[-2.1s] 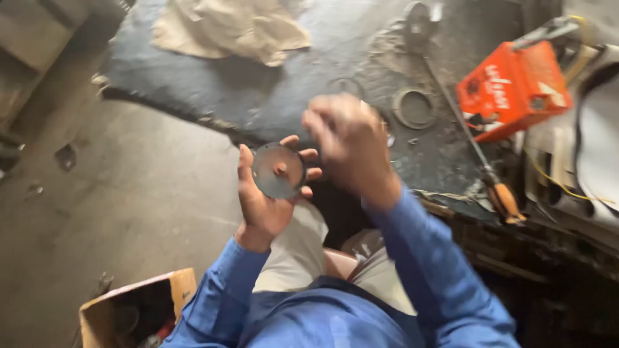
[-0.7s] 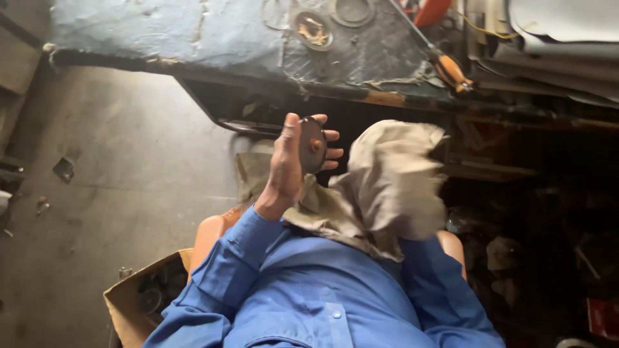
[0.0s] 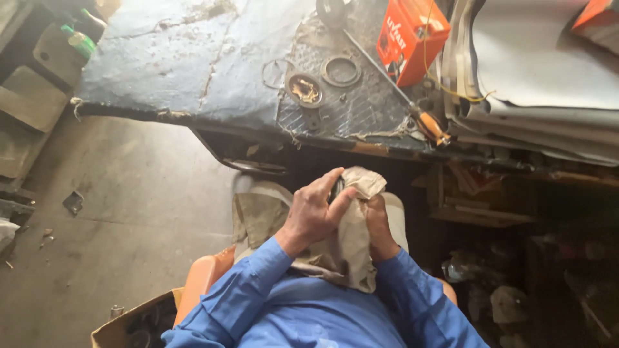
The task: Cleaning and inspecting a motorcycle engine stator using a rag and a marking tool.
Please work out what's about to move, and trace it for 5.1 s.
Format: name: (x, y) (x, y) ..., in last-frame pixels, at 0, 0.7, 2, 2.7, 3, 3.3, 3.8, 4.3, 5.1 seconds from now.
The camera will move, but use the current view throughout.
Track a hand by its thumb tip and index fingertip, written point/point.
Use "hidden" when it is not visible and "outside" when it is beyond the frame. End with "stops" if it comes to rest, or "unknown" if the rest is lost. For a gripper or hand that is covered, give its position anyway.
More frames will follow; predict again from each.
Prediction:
flat dark metal disc with center stud: (338, 188) (340, 191) hidden hidden (309, 202) (313, 205) (316, 202) (320, 199) (318, 205)
beige rag: (350, 227) (347, 229) (333, 223) (322, 217) (338, 226) (327, 229) (325, 232) stops
left hand: (349, 190)/(339, 170) (350, 191)/(344, 174) (324, 190)/(325, 189) (307, 188)/(322, 192) (292, 180)/(319, 185) (300, 182)/(321, 191) (323, 187)/(326, 185) (312, 181)/(333, 191) (319, 190)/(333, 183)
right hand: (353, 193)/(346, 181) (345, 201)/(338, 198) (334, 204)/(334, 204) (324, 217)/(325, 219) (359, 193)/(356, 189) (337, 203)/(334, 199) (326, 211)/(326, 204) (324, 215)/(324, 207) (326, 216)/(325, 211)

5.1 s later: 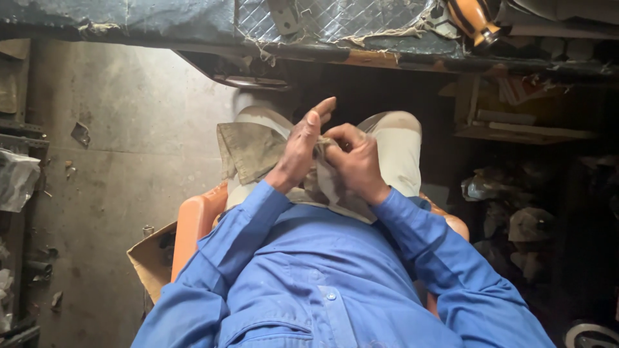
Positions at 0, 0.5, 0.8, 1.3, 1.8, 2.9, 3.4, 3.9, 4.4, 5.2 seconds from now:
flat dark metal disc with center stud: (314, 134) (313, 141) (307, 138) (308, 142) (308, 147) (315, 135) (318, 127) (315, 148) (313, 153) (317, 143)
beige rag: (324, 176) (336, 175) (316, 190) (324, 179) (336, 179) (310, 195) (312, 193) (326, 191) (320, 191) (334, 188)
left hand: (311, 117)/(331, 100) (310, 115)/(340, 104) (291, 105)/(332, 104) (326, 125)/(336, 108) (299, 111)/(338, 113) (280, 109)/(332, 102) (294, 109)/(338, 102) (302, 106)/(343, 124) (306, 106)/(348, 128) (298, 114)/(345, 119)
right hand: (325, 146)/(324, 141) (344, 136)/(339, 127) (320, 147)/(318, 135) (327, 141)/(328, 143) (330, 133)/(328, 129) (309, 164)/(304, 154) (314, 153)/(311, 140) (327, 141)/(324, 132) (325, 150)/(314, 141) (330, 130)/(330, 125)

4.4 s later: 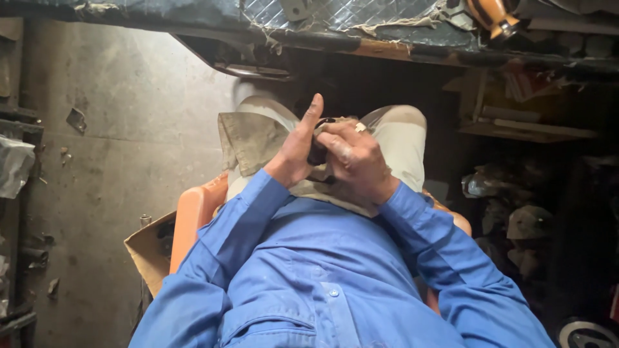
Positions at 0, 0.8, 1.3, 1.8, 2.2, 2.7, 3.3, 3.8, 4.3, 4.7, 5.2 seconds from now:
flat dark metal disc with center stud: (317, 147) (322, 136) (310, 127) (311, 135) (309, 129) (309, 130) (321, 134) (314, 133) (315, 135) (318, 137) (308, 122)
beige rag: (324, 186) (338, 183) (313, 187) (326, 179) (320, 183) (333, 170) (335, 176) (332, 176) (334, 171) (335, 169) (338, 160)
left hand: (313, 97)/(354, 122) (304, 106)/(351, 113) (273, 98)/(327, 101) (277, 92)/(336, 106) (261, 96)/(322, 99) (259, 96)/(320, 100) (295, 103)/(337, 108) (277, 96)/(331, 107) (286, 99)/(336, 107) (292, 99)/(341, 110) (264, 97)/(316, 94)
right hand: (331, 144)/(320, 134) (337, 123)/(337, 119) (315, 156)/(311, 147) (330, 135)/(328, 128) (326, 151)/(317, 136) (342, 132)/(336, 120) (343, 119)/(342, 122) (326, 137)/(323, 129) (327, 129)/(329, 136) (328, 128)/(330, 135) (351, 115)/(345, 116)

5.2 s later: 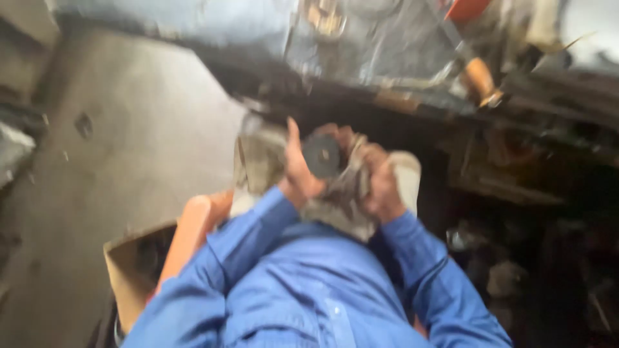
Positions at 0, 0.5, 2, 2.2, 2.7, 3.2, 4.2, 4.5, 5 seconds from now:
flat dark metal disc with center stud: (323, 155) (322, 154) outside outside outside outside hidden hidden hidden
beige rag: (343, 193) (339, 195) (318, 179) (321, 177) (329, 181) (328, 184) (326, 188) (325, 177) (326, 163)
round stator housing with bracket: (324, 16) (324, 16) (324, 16) (324, 16) (334, 14) (334, 24) (299, 181) (304, 183) (312, 186)
left hand: (290, 124)/(337, 132) (281, 118)/(334, 125) outside outside (342, 32)/outside (326, 36)/outside (302, 197)/(305, 176) (306, 199)/(308, 177) (313, 203)/(312, 165)
right hand: (363, 156)/(357, 157) (362, 152)/(359, 153) (365, 141)/(360, 146) (367, 143)/(363, 145) (365, 142)/(361, 144) (368, 142)/(364, 144) (330, 182)/(328, 178) (329, 183)/(324, 176) (321, 182)/(326, 180)

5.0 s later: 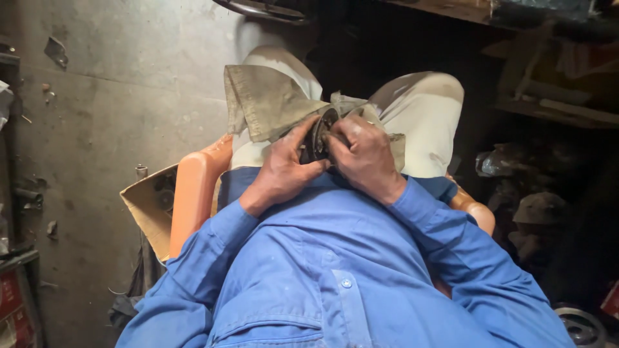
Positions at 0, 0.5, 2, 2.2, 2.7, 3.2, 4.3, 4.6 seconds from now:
beige rag: (334, 111) (344, 109) (344, 117) (332, 156) (331, 156) (324, 167) (343, 154) (351, 154)
round stator housing with bracket: (320, 136) (324, 136) (325, 134) (325, 131) (331, 122) (322, 130) (308, 123) (310, 125)
left hand: (324, 164)/(317, 115) (327, 164)/(323, 111) (326, 164)/(324, 110) (325, 158)/(325, 102) (325, 137)/(317, 92) (317, 107)/(332, 96) (288, 86)/(313, 85) (280, 85)/(317, 89)
right hand: (331, 137)/(336, 134) (334, 135)/(337, 132) (333, 139)/(334, 134) (334, 126)/(334, 132) (335, 126)/(334, 130) (325, 136)/(332, 137) (352, 112)/(352, 110) (366, 107)/(363, 95)

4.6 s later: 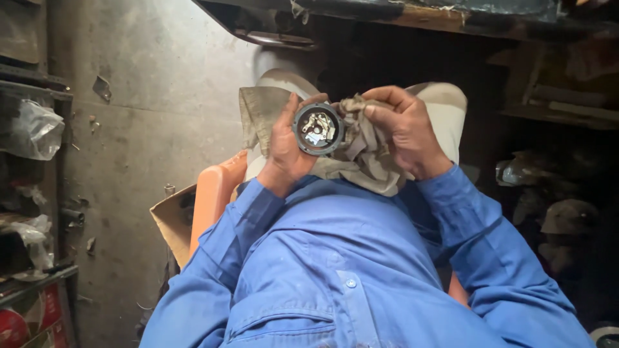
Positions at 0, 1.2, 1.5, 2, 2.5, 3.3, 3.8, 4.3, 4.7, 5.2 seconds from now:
beige rag: (358, 155) (352, 168) (333, 165) (335, 159) (359, 163) (359, 158) (336, 156) (345, 149) (344, 151) (366, 159)
round stator housing with bracket: (317, 129) (327, 131) (323, 129) (326, 129) (326, 135) (331, 123) (327, 129) (328, 135) (329, 138) (338, 125)
left hand: (289, 94)/(323, 95) (302, 100)/(327, 91) (303, 99)/(324, 89) (309, 102)/(323, 87) (285, 91)/(329, 96) (326, 132)/(320, 95) (329, 138)/(329, 114) (328, 151)/(314, 116) (328, 149)/(321, 125) (339, 155)/(333, 105)
right hand: (370, 108)/(366, 98) (364, 119)/(360, 110) (338, 148)/(325, 131) (341, 142)/(324, 132) (350, 127)/(348, 126) (360, 121)/(357, 119) (353, 147)/(354, 137) (354, 162)/(349, 153) (352, 161)/(350, 154) (368, 122)/(363, 124)

